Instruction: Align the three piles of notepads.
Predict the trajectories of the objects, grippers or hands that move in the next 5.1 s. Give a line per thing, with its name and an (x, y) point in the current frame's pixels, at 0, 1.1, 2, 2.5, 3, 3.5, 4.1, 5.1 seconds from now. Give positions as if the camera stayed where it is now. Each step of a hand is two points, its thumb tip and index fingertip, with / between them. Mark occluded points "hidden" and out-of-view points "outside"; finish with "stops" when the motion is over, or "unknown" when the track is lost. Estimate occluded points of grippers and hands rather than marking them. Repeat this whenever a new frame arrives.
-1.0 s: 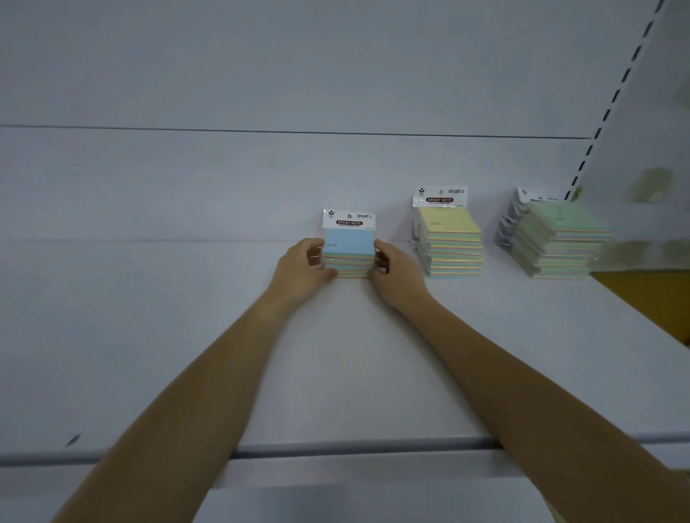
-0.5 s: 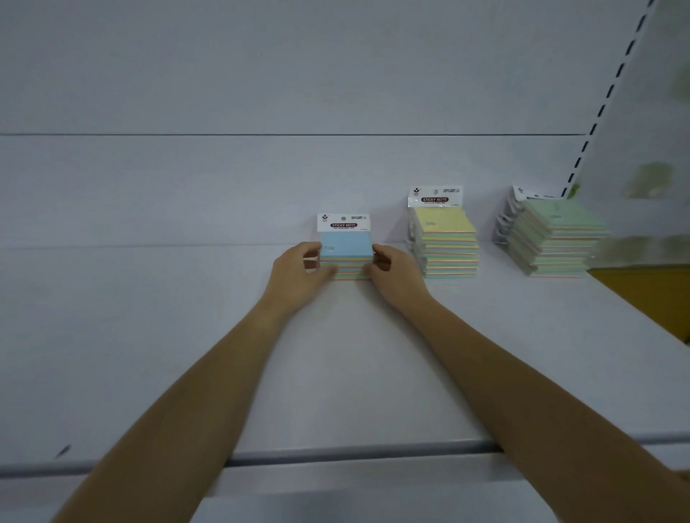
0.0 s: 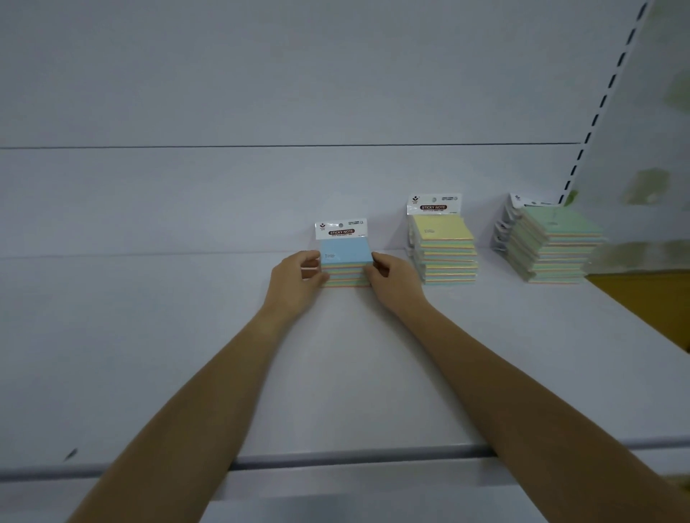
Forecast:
left hand: (323, 274)/(318, 253) (398, 245)/(388, 220) (433, 273)/(429, 251) (433, 272)/(430, 248) (430, 277)/(422, 253) (435, 257)/(427, 254) (439, 250)/(430, 230) (434, 279)/(424, 253)
right hand: (368, 270)/(362, 266) (464, 225)/(466, 194) (473, 275)/(460, 256) (478, 274)/(470, 251) (476, 272)/(471, 249) (475, 265)/(462, 252) (479, 253)/(478, 231) (472, 271)/(483, 234)

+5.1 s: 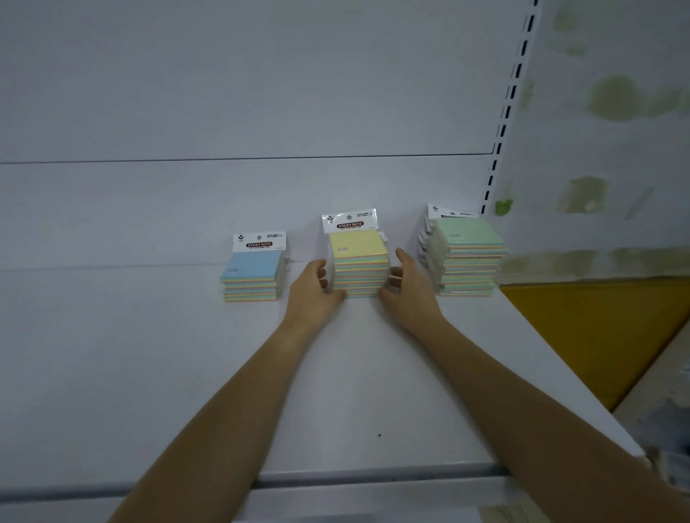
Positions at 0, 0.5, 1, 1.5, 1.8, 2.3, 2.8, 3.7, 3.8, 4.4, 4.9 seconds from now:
left hand: (341, 292)/(335, 266) (343, 276)/(344, 251) (338, 257)/(335, 238) (388, 253)/(388, 223) (458, 286)/(438, 269) (441, 287)/(435, 272) (444, 285)/(441, 274) (445, 258)/(429, 244) (453, 255)/(436, 241) (457, 249)/(439, 229) (449, 246)/(435, 229)
right hand: (378, 284)/(394, 245) (380, 279)/(380, 253) (386, 260)/(384, 249) (478, 217)/(483, 187) (476, 284)/(509, 255) (486, 289)/(482, 269) (491, 278)/(487, 264) (500, 259)/(500, 241) (502, 256)/(499, 239) (500, 247)/(503, 229) (502, 246)/(500, 228)

